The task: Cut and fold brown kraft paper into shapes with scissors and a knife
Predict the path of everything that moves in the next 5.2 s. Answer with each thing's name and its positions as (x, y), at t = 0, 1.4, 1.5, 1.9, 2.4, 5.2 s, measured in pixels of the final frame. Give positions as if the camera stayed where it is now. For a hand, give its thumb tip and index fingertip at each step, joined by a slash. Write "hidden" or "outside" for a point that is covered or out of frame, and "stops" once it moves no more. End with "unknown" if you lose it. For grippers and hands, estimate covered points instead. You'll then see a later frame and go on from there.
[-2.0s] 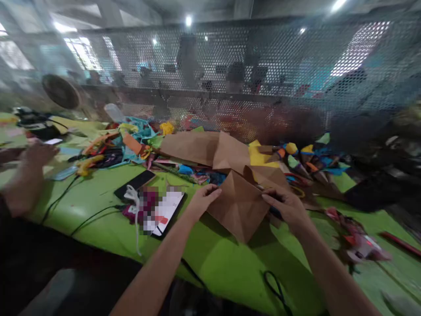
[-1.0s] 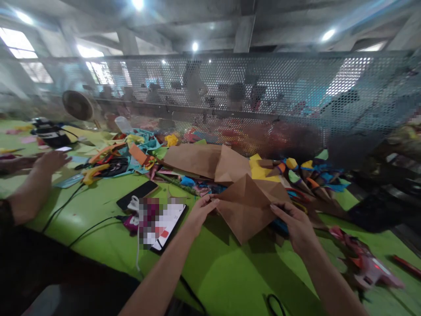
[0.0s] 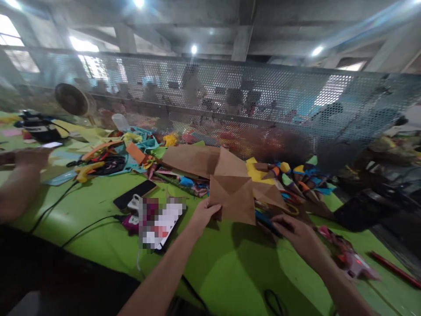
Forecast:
creased brown kraft paper square: (232, 199) (223, 191) (223, 191) (220, 188) (218, 188) (240, 177)
left hand: (225, 205)/(223, 201) (217, 199)/(215, 201) (217, 199)/(215, 203) (215, 197)/(212, 200) (213, 197)/(211, 200) (231, 186)/(233, 183)
right hand: (272, 223)/(271, 223) (279, 227)/(277, 225) (278, 229)/(273, 222) (276, 229)/(267, 217) (277, 202)/(269, 194) unknown

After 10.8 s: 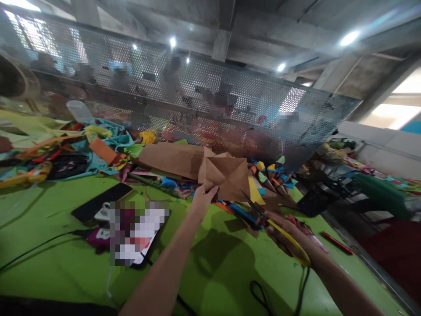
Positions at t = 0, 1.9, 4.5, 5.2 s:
creased brown kraft paper square: (228, 178) (236, 185) (241, 191) (244, 196)
left hand: (220, 187)/(220, 188) (228, 194)/(227, 194) (233, 196)/(230, 202) (237, 199)/(229, 207)
right hand: (262, 225)/(258, 229) (264, 228)/(252, 215) (258, 224)/(250, 223) (253, 224)/(250, 223)

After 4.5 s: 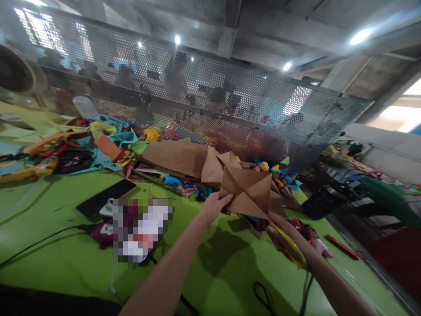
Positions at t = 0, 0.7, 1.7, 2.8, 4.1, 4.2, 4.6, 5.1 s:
creased brown kraft paper square: (246, 191) (249, 196) (249, 201) (250, 206) (246, 219) (247, 218) (247, 218) (230, 202)
yellow and red handled scissors: (280, 237) (278, 236) (271, 239) (268, 238) (264, 236) (263, 235) (261, 233) hidden
left hand: (238, 196)/(234, 201) (242, 199)/(233, 207) (239, 201)/(234, 200) (242, 206)/(239, 207) (237, 199)/(234, 203) (239, 201)/(237, 205) (240, 203)/(237, 207) (218, 189)/(219, 188)
right hand: (263, 226)/(255, 223) (258, 225)/(254, 223) (256, 235)/(249, 227) (253, 233)/(251, 230) (253, 229)/(247, 232) (251, 234)/(247, 231) (247, 228)/(247, 228) unknown

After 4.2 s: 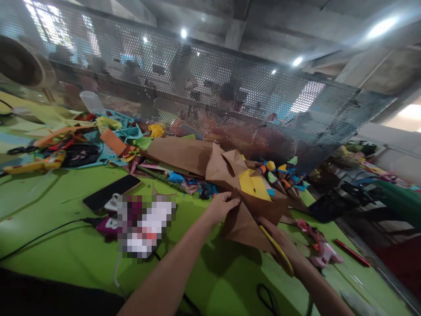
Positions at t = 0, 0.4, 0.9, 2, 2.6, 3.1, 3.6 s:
creased brown kraft paper square: (253, 219) (252, 218) (235, 201) (213, 171) (217, 170) stops
yellow and red handled scissors: (268, 237) (266, 234) hidden (252, 217) (249, 217) stops
left hand: (245, 201)/(242, 205) (246, 203)/(242, 207) (222, 187)/(223, 186) (213, 178)/(209, 176) (217, 181)/(214, 179) (218, 180)/(214, 177) (218, 180)/(215, 174)

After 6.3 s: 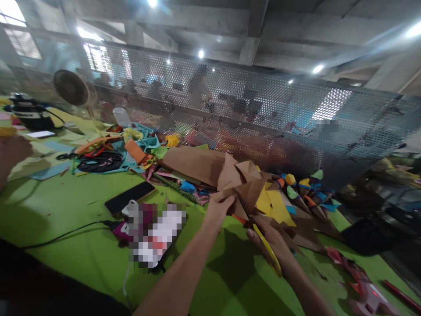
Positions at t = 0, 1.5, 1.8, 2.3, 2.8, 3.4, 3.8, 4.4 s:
creased brown kraft paper square: (241, 197) (227, 196) (235, 203) (248, 214) (253, 217) (254, 220) (249, 213) (250, 213)
yellow and red handled scissors: (260, 238) (244, 243) (251, 243) stops
left hand: (237, 196)/(237, 193) (227, 193)/(227, 191) (238, 205)/(239, 199) (258, 218)/(259, 215) (257, 224)/(264, 215) (254, 219)/(260, 215) (250, 209)/(249, 205) (251, 209)/(249, 205)
right hand: (246, 229)/(244, 225) (250, 240)/(244, 229) (255, 223)/(249, 212) (256, 219)/(256, 223) (263, 215)/(267, 223) (265, 216)/(265, 219) (260, 216)/(257, 212) (263, 217)/(261, 214)

